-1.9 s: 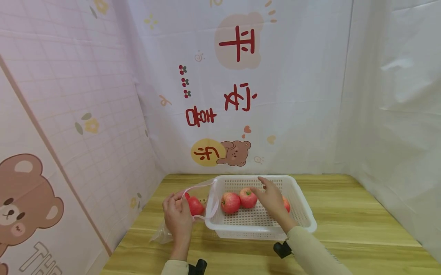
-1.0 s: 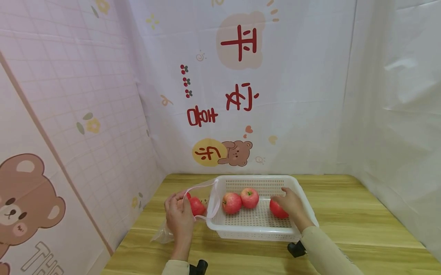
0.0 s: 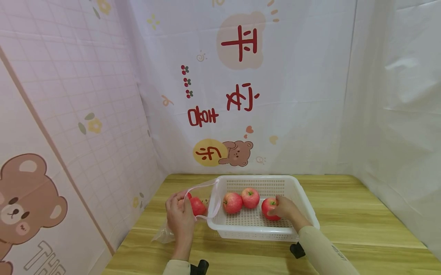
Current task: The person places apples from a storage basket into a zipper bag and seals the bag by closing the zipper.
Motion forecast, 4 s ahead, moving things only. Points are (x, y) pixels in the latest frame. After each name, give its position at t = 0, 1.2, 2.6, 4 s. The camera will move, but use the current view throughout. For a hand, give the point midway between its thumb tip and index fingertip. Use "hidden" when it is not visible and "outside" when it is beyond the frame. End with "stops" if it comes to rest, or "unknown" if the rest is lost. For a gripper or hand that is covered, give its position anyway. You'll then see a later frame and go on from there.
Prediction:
red apple: (271, 209) (266, 196) (243, 195) (207, 198)
right hand: (274, 206) (267, 194) (246, 192) (209, 195)

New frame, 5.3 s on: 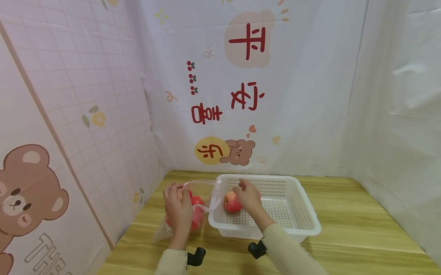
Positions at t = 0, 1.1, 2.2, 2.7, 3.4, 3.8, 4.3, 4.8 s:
red apple: (251, 197) (251, 197) (251, 196) (251, 197) (253, 198) (255, 191) (246, 182) (230, 184)
left hand: (184, 190) (190, 200) (189, 202) (189, 202) (188, 200) (189, 195) (194, 189) (192, 190)
right hand: (237, 184) (255, 169) (251, 191) (252, 197) (255, 200) (258, 191) (248, 182) (231, 184)

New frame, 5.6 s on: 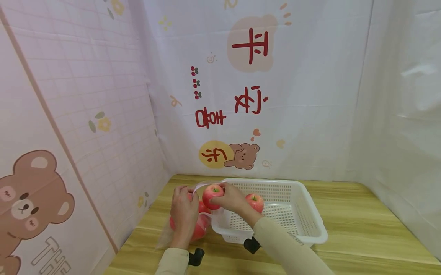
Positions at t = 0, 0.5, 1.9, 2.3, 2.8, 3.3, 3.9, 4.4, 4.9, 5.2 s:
red apple: (213, 196) (205, 201) (204, 203) (204, 203) (204, 203) (204, 203) (204, 203) (204, 203) (204, 203) hidden
red apple: (254, 204) (254, 204) (254, 204) (254, 204) (253, 203) (253, 204) (254, 198) (243, 188) (227, 190) (212, 193)
right hand: (214, 195) (208, 192) (250, 177) (257, 190) (254, 200) (254, 203) (255, 198) (243, 188) (227, 190) (213, 192)

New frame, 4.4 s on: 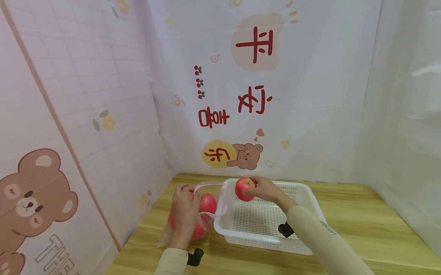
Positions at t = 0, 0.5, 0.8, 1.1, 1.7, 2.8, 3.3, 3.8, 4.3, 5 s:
clear zipper bag with pink print: (196, 216) (197, 215) (196, 215) (197, 215) (195, 213) (193, 207) (192, 202) (192, 202) (192, 204) (186, 199)
red apple: (207, 204) (207, 204) hidden hidden hidden (204, 201) (204, 198) (208, 192) (209, 192) (205, 192)
red apple: (245, 189) (230, 191) (214, 194) (209, 192) (199, 190) (188, 194) (184, 193) (187, 193) (188, 194) (180, 189)
left hand: (195, 192) (196, 189) (197, 185) (196, 186) (187, 184) (178, 180) (172, 174) (167, 176) (161, 197) (152, 171)
right hand: (245, 189) (229, 191) (215, 192) (207, 191) (201, 188) (219, 189) (217, 189) (215, 176) stops

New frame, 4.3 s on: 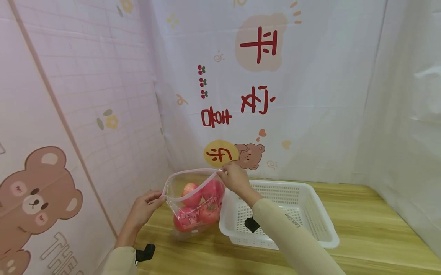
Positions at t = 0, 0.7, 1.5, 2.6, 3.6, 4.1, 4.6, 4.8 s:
red apple: (192, 193) (184, 189) (190, 190) (191, 190) hidden hidden hidden hidden
left hand: (165, 196) (155, 171) (162, 169) (202, 153) (224, 173) (224, 176) stops

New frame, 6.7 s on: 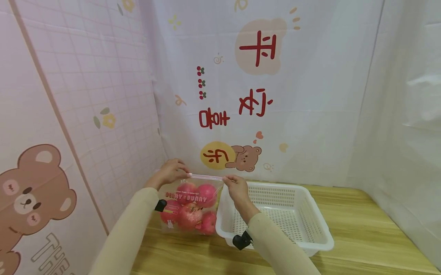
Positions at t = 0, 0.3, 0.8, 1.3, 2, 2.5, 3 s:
clear zipper bag with pink print: (189, 203) (189, 203) (190, 204) (192, 203) (191, 204) (178, 202) (181, 214)
red apple: (206, 195) (206, 195) (208, 194) (210, 194) (209, 195) (197, 196) (200, 202)
red apple: (187, 193) (186, 193) (188, 192) (190, 193) (189, 195) (176, 192) (180, 201)
left hand: (189, 176) (183, 175) (169, 174) (161, 173) (160, 181) (145, 178) (154, 178)
right hand: (223, 179) (224, 180) (226, 179) (229, 178) (222, 182) (210, 189) (217, 186)

